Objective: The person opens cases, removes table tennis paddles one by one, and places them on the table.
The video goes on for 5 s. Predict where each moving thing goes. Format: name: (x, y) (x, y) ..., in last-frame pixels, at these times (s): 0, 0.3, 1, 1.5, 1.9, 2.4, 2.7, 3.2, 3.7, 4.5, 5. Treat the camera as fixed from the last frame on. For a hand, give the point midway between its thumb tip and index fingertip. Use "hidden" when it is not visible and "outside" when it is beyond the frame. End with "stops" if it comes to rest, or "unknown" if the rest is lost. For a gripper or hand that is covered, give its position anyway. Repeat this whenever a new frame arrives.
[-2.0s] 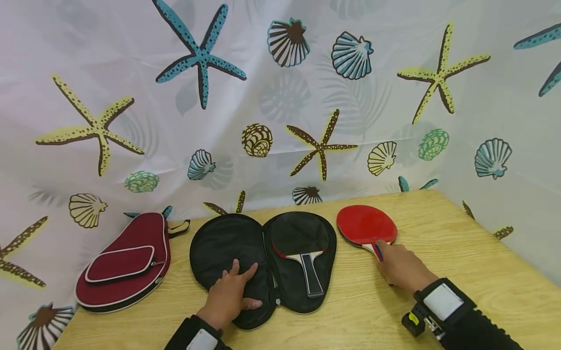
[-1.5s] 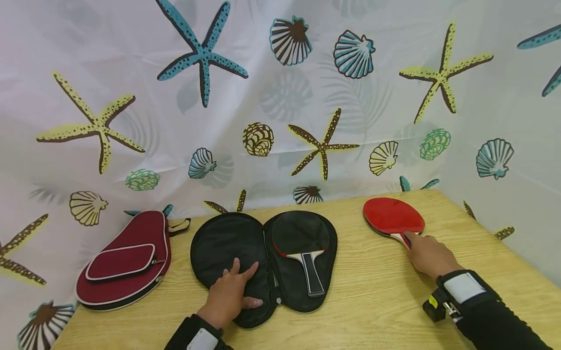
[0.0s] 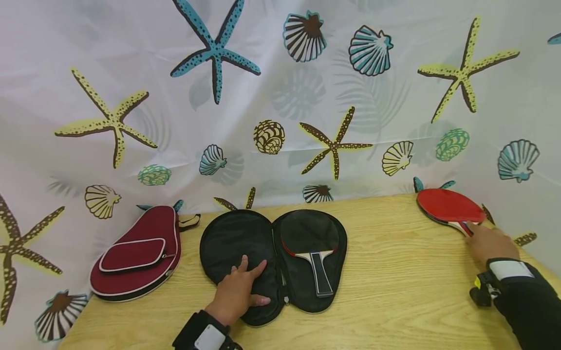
black table tennis paddle: (311, 240) (311, 240) (311, 240) (311, 240) (313, 234) (328, 220) (364, 212) (392, 222) (399, 219) stops

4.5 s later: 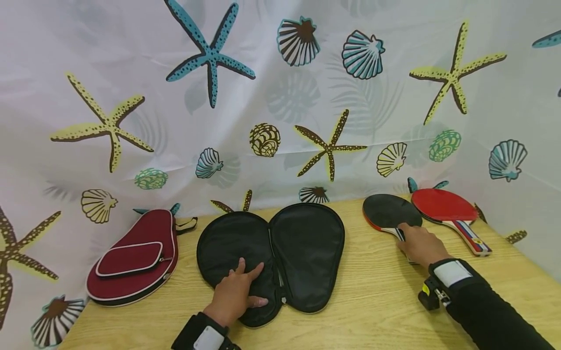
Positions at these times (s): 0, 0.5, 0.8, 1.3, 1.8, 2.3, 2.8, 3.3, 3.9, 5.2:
green paddle case with black lining: (271, 258) (271, 258) (271, 258) (271, 258) (271, 258) (271, 258) (271, 259) (289, 255) (303, 251) (303, 256)
left hand: (268, 278) (267, 278) (267, 278) (267, 278) (267, 277) (265, 276) (247, 266) (286, 249) (333, 274) (304, 295)
right hand: (396, 234) (396, 234) (397, 234) (396, 234) (382, 230) (318, 262) (315, 269) (314, 271) (326, 267) (317, 282)

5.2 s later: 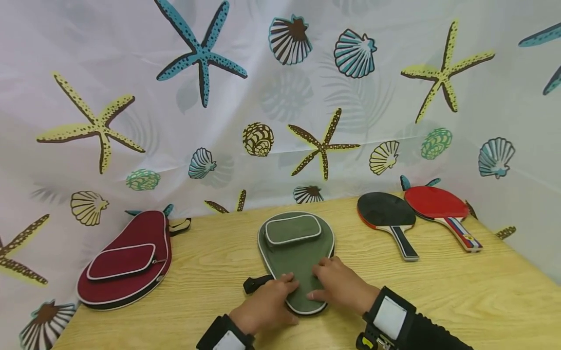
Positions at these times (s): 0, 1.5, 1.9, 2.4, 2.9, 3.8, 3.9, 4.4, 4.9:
green paddle case with black lining: (297, 256) (283, 255) (279, 256) (279, 260) (278, 259) (275, 259) stops
left hand: (298, 294) (290, 285) (292, 284) (270, 258) (268, 262) (274, 267) (275, 267) (278, 272) (282, 279)
right hand: (312, 281) (305, 285) (308, 284) (312, 283) (318, 273) (305, 268) (298, 274) (300, 275) (303, 271)

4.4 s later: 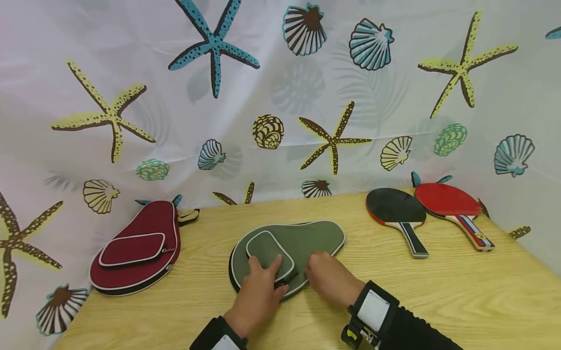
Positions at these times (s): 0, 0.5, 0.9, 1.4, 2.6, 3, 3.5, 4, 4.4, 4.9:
green paddle case with black lining: (280, 254) (281, 256) (285, 258) (284, 258) (291, 259) (292, 258) (291, 257) (290, 255) (289, 245) (288, 236)
left hand: (286, 265) (290, 272) (276, 267) (274, 270) (282, 280) (287, 282) (287, 281) (288, 275) (286, 263) (284, 252)
right hand: (308, 269) (312, 265) (316, 265) (314, 257) (318, 244) (316, 242) (310, 250) (306, 270) (304, 260) (301, 250)

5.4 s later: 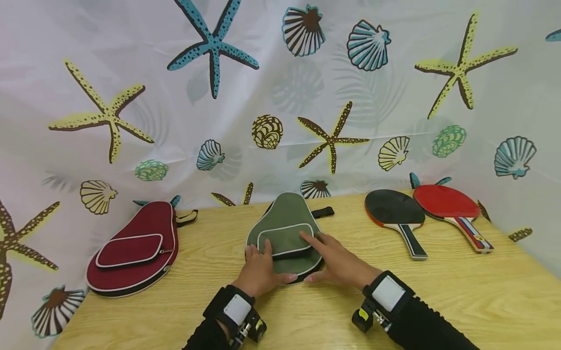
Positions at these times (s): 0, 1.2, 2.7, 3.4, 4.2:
green paddle case with black lining: (286, 237) (255, 241) (220, 243) stops
left hand: (282, 254) (249, 255) (214, 258) (185, 245) (155, 241)

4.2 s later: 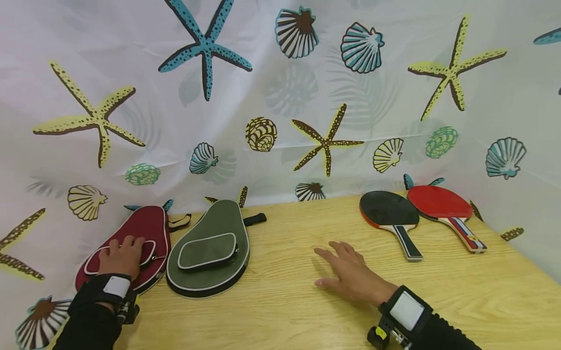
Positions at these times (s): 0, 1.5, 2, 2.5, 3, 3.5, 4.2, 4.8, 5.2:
green paddle case with black lining: (210, 249) (210, 249) (210, 249) (210, 249) (210, 249) (210, 249) (206, 249) (184, 251) (170, 252)
maroon paddle case: (125, 254) (136, 226) (234, 228) (291, 249) (301, 263) (298, 264) stops
left hand: (147, 246) (150, 220) (241, 218) (299, 239) (313, 254) (277, 250) (244, 257) (221, 259) (207, 260)
right hand: (316, 261) (321, 259) (332, 248) (349, 235) (331, 239) (306, 265) (305, 272) stops

